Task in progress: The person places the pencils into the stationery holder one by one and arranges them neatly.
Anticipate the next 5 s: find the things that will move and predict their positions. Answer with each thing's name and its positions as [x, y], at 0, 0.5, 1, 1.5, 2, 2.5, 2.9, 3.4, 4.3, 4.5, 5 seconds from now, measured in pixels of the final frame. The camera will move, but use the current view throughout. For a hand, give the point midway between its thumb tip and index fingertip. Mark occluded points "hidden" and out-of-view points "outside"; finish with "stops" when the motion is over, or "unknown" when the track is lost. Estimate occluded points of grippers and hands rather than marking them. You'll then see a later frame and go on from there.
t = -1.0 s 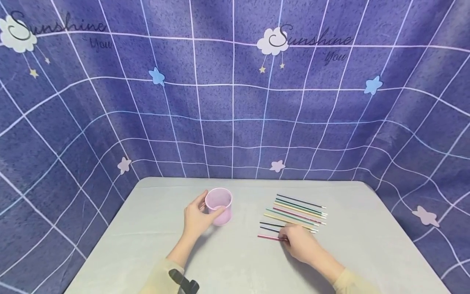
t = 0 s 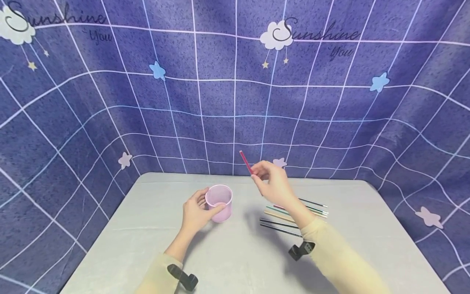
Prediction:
red pencil: [251, 171] [229, 173] [221, 186] [215, 190] [214, 189] stops
right hand: [247, 174] [225, 173] [217, 185] [211, 191] [209, 191] [208, 191] [209, 190] [218, 181] [264, 187] [267, 193] [279, 225]

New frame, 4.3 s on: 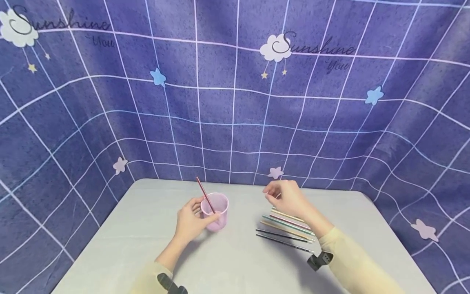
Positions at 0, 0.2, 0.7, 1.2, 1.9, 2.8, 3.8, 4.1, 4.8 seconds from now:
dark blue pencil: [283, 243] [283, 243] [281, 238] [283, 233] [242, 172] [215, 188] [210, 194] stops
right hand: [261, 195] [264, 201] [275, 234] [276, 236] [236, 176] [210, 190] [207, 196] [209, 193] [252, 183]

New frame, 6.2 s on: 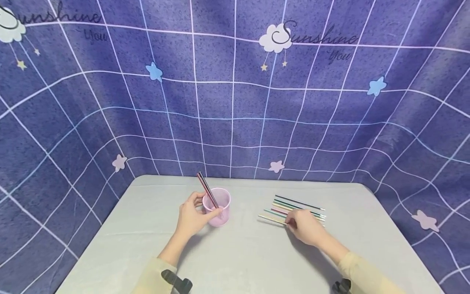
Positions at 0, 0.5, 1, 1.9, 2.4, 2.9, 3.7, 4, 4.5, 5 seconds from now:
black pencil: [285, 224] [283, 203] [252, 177] [221, 173] [213, 185] [212, 189] stops
right hand: [282, 224] [278, 203] [248, 181] [217, 178] [210, 189] [210, 193] [216, 189] [234, 182] [260, 192] [268, 196]

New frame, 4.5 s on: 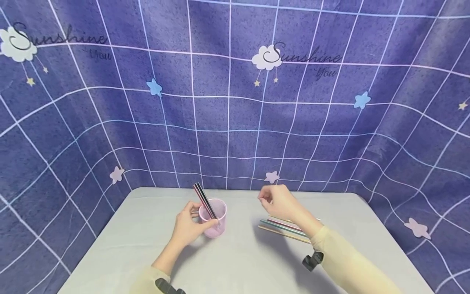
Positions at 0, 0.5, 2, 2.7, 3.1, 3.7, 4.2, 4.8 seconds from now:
orange-yellow pencil: [284, 235] [284, 235] [280, 221] [243, 175] [228, 171] [216, 189] [210, 196] [209, 198]
right hand: [255, 200] [263, 205] [275, 222] [239, 180] [224, 175] [212, 192] [207, 199] [208, 201]

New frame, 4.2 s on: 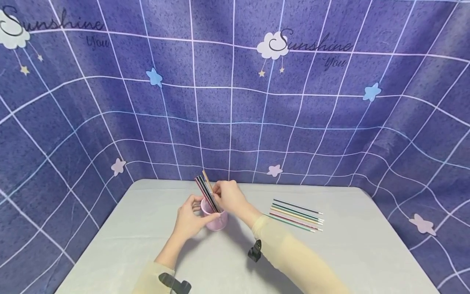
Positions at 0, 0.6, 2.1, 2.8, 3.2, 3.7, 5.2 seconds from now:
teal green pencil: [289, 222] [289, 222] [289, 222] [289, 222] [287, 223] [286, 218] [219, 182]
right hand: [209, 194] [210, 196] [275, 199] [282, 214] [282, 222] [281, 218] [215, 184]

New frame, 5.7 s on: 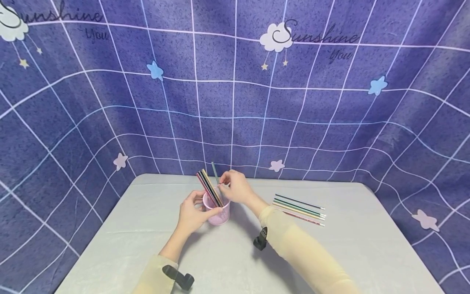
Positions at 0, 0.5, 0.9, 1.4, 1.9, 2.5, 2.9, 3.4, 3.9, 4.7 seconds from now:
pinkish red pencil: [297, 216] [297, 216] [297, 216] [297, 216] [297, 216] [297, 216] [297, 216] [275, 217] [274, 204] [254, 186]
right hand: [215, 186] [215, 186] [226, 183] [256, 182] [273, 203] [278, 211] [278, 212] [278, 213] [270, 192] [241, 174]

